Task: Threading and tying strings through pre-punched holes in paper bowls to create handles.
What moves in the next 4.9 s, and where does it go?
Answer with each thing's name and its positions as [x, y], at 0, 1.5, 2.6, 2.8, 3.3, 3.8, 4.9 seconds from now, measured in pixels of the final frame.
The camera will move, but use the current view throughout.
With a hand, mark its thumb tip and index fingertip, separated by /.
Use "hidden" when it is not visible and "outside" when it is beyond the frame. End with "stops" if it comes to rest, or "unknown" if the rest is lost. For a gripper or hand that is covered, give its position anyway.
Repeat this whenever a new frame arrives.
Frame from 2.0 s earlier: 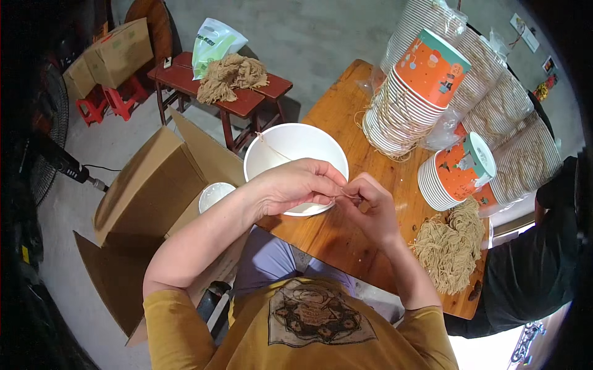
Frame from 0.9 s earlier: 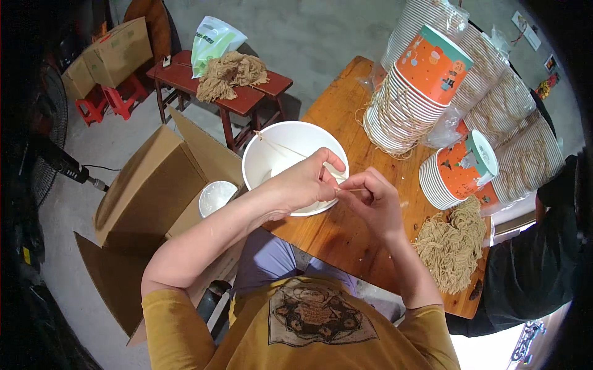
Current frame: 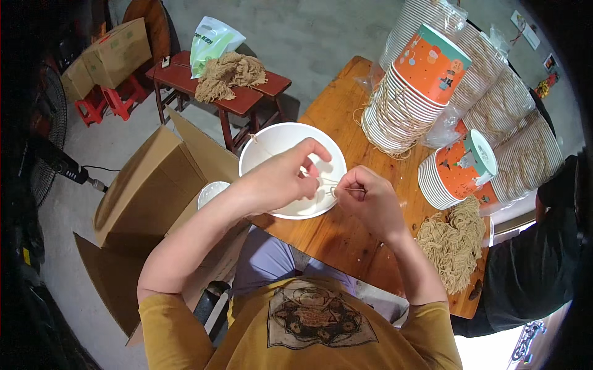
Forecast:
tan twine string: [320, 180] [289, 161] [290, 160] [287, 163] stops
left hand: [318, 190]/[328, 167] [331, 191]/[331, 176] [332, 190]/[328, 179] [333, 190]/[329, 178] [334, 191]/[330, 178] [333, 190]/[328, 179] [333, 186]/[329, 175]

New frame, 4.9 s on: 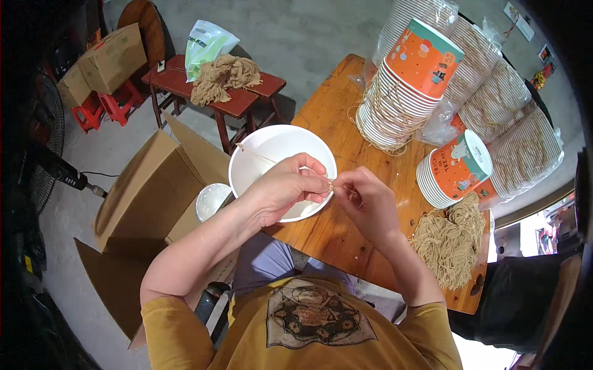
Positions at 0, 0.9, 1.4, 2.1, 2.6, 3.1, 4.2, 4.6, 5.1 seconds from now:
orange paper bowl with white inside: [282, 169] [285, 171] [285, 171] [284, 171] [284, 171] [283, 171] [289, 170] stops
tan twine string: [278, 164] [283, 165] [289, 167] [293, 163] [295, 161] [296, 161] [309, 165] [319, 163] [332, 156]
left hand: [328, 184]/[324, 173] [330, 192]/[328, 179] [330, 196]/[330, 187] [327, 192]/[327, 188] [328, 188]/[327, 186] [327, 182]/[325, 178] [335, 220]/[338, 205] [326, 227]/[341, 206] [315, 217]/[330, 200]
right hand: [338, 191]/[341, 183] [336, 187]/[338, 187] [342, 186]/[340, 186] [347, 191]/[347, 193] [340, 199]/[345, 189] [344, 201]/[346, 191] [356, 215]/[352, 207] [370, 224]/[366, 220] [376, 198]/[361, 192]

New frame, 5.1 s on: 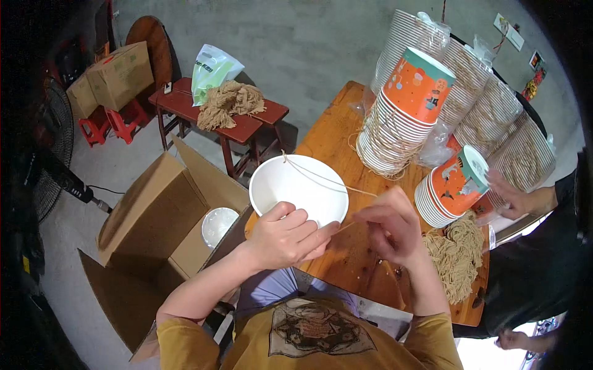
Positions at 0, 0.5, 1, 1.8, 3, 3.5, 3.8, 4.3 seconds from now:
orange paper bowl with white inside: [298, 195] [297, 201] [304, 199] [424, 70] [416, 106] stops
tan twine string: [335, 183] [327, 180] [305, 171] hidden hidden hidden hidden hidden
orange paper bowl with white inside: [461, 180] [461, 180] [461, 180] [461, 180] [462, 178] [478, 161] [513, 140] [393, 193]
left hand: [320, 239]/[334, 223] [302, 249]/[320, 238] [267, 199]/[258, 148] [307, 229]/[312, 217] [320, 242]/[327, 234] [324, 244]/[332, 236] [350, 231]/[359, 218] [385, 219]/[389, 203]
right hand: [375, 220]/[362, 215] [344, 239]/[335, 215] [356, 189]/[353, 192] [442, 101]/[441, 105] [459, 160]/[464, 140] [475, 136]/[478, 121] [525, 124]/[535, 108] [445, 247]/[447, 238]

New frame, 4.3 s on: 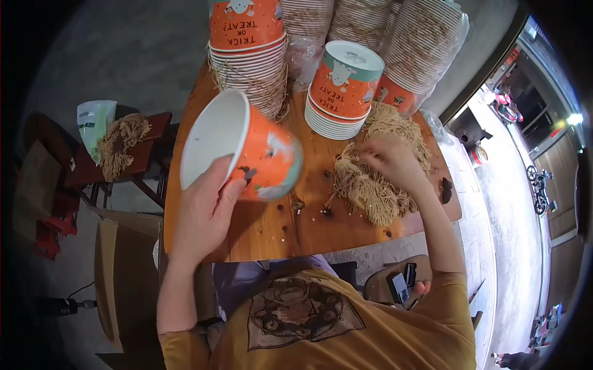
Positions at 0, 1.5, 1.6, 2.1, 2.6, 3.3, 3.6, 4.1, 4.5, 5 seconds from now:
orange paper bowl with white inside: [241, 148] [208, 166] [208, 165] [212, 163] [214, 163] [213, 164] [214, 163] [213, 163] [215, 161] [226, 159]
tan twine string: hidden [289, 202] [284, 198] [271, 189] [275, 189] [270, 183] [268, 182] [260, 176] [287, 177] [326, 167]
left hand: [239, 183]/[237, 162] [228, 198]/[233, 179] [228, 196]/[233, 179] [233, 196]/[238, 175] [237, 196]/[239, 172] [240, 176]/[246, 176] [244, 171]/[241, 173] [237, 145]/[237, 152] [261, 164]/[263, 160] [251, 178]/[249, 174]
right hand: [362, 161]/[359, 151] [263, 193]/[267, 194] [263, 187]/[267, 189] [251, 188]/[256, 186] [257, 184]/[260, 185] [254, 181]/[257, 182] [252, 182]/[257, 185] [269, 183]/[272, 185] [293, 159]/[287, 173] [418, 109]/[405, 113]

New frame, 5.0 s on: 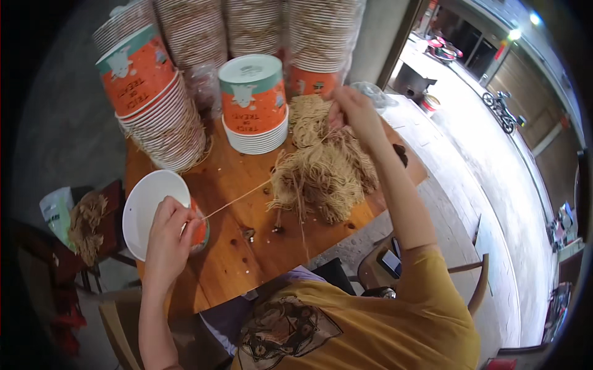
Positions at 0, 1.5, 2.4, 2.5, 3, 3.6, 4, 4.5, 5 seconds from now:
tan twine string: [257, 189] [203, 218] [190, 206] [191, 205] [197, 196] [199, 213] [199, 217] [202, 209] [203, 211]
left hand: [194, 224]/[191, 221] [189, 219]/[192, 200] [193, 199]/[198, 200] [196, 200]/[200, 200] [197, 204]/[203, 202] [196, 207]/[201, 204] [199, 207]/[203, 204] [200, 216]/[199, 205] [200, 214]/[192, 199]
right hand: [336, 90]/[325, 99] [209, 225]/[209, 223] [177, 200]/[178, 193] [177, 198]/[177, 191] [199, 184]/[201, 178] [208, 217]/[206, 211] [208, 226]/[202, 220] [208, 202]/[209, 198] [209, 212]/[212, 205]

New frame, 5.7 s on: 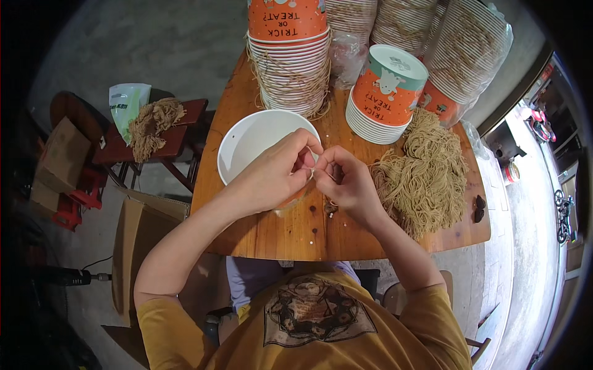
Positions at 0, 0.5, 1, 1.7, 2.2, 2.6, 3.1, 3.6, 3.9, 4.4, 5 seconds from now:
left hand: [307, 174]/[313, 157] [308, 174]/[305, 171] [298, 163]/[296, 158] [308, 168]/[304, 167] [302, 166]/[301, 157] [305, 171]/[305, 169] [308, 171]/[310, 160] [305, 166]/[302, 147] [307, 166]/[304, 150] [307, 176]/[309, 169] [308, 162]/[306, 163]

